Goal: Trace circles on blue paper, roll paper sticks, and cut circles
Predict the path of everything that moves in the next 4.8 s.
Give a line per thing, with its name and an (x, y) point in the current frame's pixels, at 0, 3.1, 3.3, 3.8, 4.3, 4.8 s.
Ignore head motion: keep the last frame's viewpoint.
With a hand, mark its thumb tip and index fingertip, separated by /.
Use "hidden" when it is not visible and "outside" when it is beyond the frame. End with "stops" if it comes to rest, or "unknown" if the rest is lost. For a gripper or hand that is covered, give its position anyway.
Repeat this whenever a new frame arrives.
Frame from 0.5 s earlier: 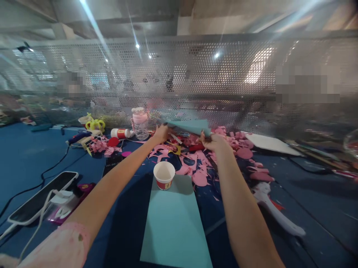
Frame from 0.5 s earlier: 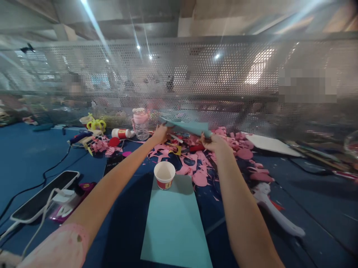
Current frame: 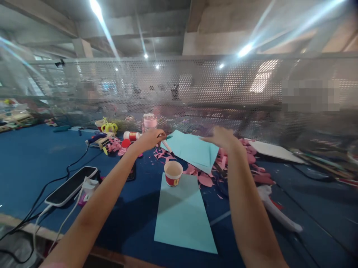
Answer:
single light blue paper sheet: (182, 211) hidden (166, 212) (158, 228) (160, 223) (160, 223)
red and white paper cup: (173, 173) (150, 154) (149, 157) (158, 168) (147, 158) (149, 160)
white marker pen: hidden hidden (174, 216) (177, 208) (185, 173) (184, 184)
small black marker cap: hidden (136, 147) (136, 151) (147, 161) (133, 155) (136, 156)
left hand: (166, 136)/(166, 140) (156, 156)/(144, 149) (153, 159)/(141, 151) (161, 174)/(150, 162) (150, 161)/(138, 156) (153, 163)/(141, 157)

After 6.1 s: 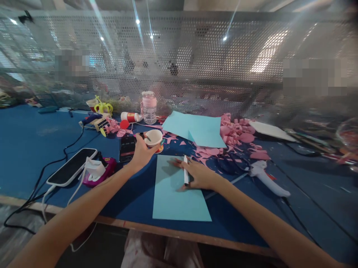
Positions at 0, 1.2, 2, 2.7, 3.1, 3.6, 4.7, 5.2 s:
red and white paper cup: (154, 141) (163, 145) (167, 151) (168, 153) stops
white marker pen: (186, 170) (185, 171) (187, 164) (213, 157) (181, 173) (172, 166) (166, 168) (174, 167)
small black marker cap: (142, 136) (151, 139) (153, 136) (170, 137) stops
left hand: (160, 144)/(148, 136) (167, 150)/(156, 139) (170, 150)/(160, 134) (178, 154)/(172, 141) (179, 153)/(173, 140) (179, 153)/(172, 140) stops
right hand: (181, 191)/(174, 165) (177, 185)/(178, 169) (176, 185)/(182, 165) (211, 149)/(201, 151) (172, 173)/(171, 170) (166, 165)/(166, 167) (162, 166)/(160, 167) (168, 166)/(170, 169)

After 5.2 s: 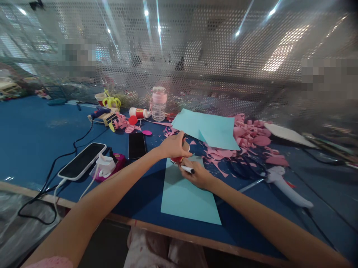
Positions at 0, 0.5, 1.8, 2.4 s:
white marker pen: (187, 169) (197, 164) (199, 151) (197, 143)
left hand: (191, 155)/(184, 142) (191, 154)/(185, 142) (194, 151)/(188, 138) (194, 152)/(191, 132)
right hand: (181, 168)/(182, 170) (188, 164)/(192, 168) (191, 153)/(195, 154) (188, 146)/(191, 148)

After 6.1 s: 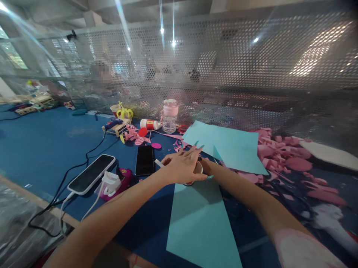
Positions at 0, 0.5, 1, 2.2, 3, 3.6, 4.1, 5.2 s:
red and white paper cup: (193, 173) (190, 177) (187, 179) (188, 177) (187, 178) (188, 177) (187, 178) (171, 150)
white marker pen: hidden hidden (235, 226) (167, 187) (180, 205) (173, 192) (183, 205) (225, 188)
left hand: (209, 176)/(204, 154) (206, 177)/(207, 153) (205, 178)/(197, 165) (205, 177)/(197, 166) (205, 177)/(197, 165) (205, 176)/(198, 163) (204, 178)/(197, 165) (186, 152)/(178, 136)

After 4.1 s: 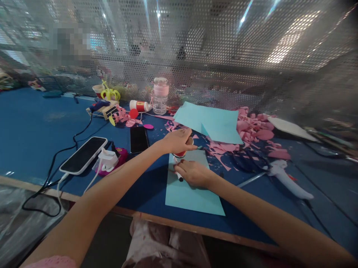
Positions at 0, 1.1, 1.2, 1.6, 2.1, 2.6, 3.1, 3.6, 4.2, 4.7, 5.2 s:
single light blue paper sheet: (192, 182) (192, 182) (192, 182) (192, 182) (181, 175) (176, 174) stops
red and white paper cup: (181, 150) (166, 127) (163, 134) (160, 130) (178, 149) (190, 147) (189, 149) stops
white marker pen: (178, 172) (213, 153) (216, 149) (208, 151) (198, 150) (223, 148) (230, 144) (230, 148) (225, 146) (211, 137) (207, 136)
small black marker cap: hidden hidden hidden hidden (176, 126) (195, 125) (194, 126) (195, 129) (196, 128) stops
left hand: (196, 148)/(190, 138) (180, 127)/(172, 113) (175, 127)/(167, 114) (169, 123)/(161, 114) (188, 142)/(178, 133) (202, 140)/(194, 131) (205, 142)/(195, 132) (210, 140)/(194, 133) (208, 139)/(195, 134) stops
right hand: (177, 171)/(175, 169) (213, 153)/(206, 151) (216, 148)/(208, 148) (205, 157)/(200, 153) (187, 171)/(189, 144) (213, 146)/(216, 148) (233, 136)/(221, 142) (229, 139)/(222, 149) (224, 136)/(218, 148) (203, 132)/(204, 143) (198, 136)/(200, 142)

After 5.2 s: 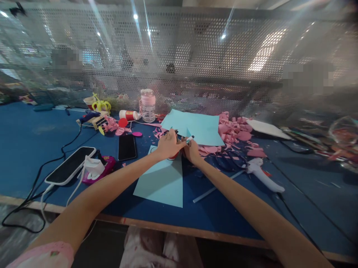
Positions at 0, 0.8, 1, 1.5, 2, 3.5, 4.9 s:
white marker pen: (189, 140) (191, 154) (191, 155) (189, 158) (191, 157) (176, 164) (188, 158)
left hand: (187, 142)/(177, 136) (180, 140)/(176, 139) (180, 140)/(176, 139) (180, 140)/(177, 140) (180, 141)/(176, 138) (187, 144)/(177, 137) (185, 145)/(177, 138)
right hand: (181, 140)/(183, 145) (185, 149)/(187, 157) (184, 152)/(186, 159) (181, 156)/(184, 162) (183, 155)/(186, 161) (171, 163)/(170, 163) (185, 157)/(188, 162)

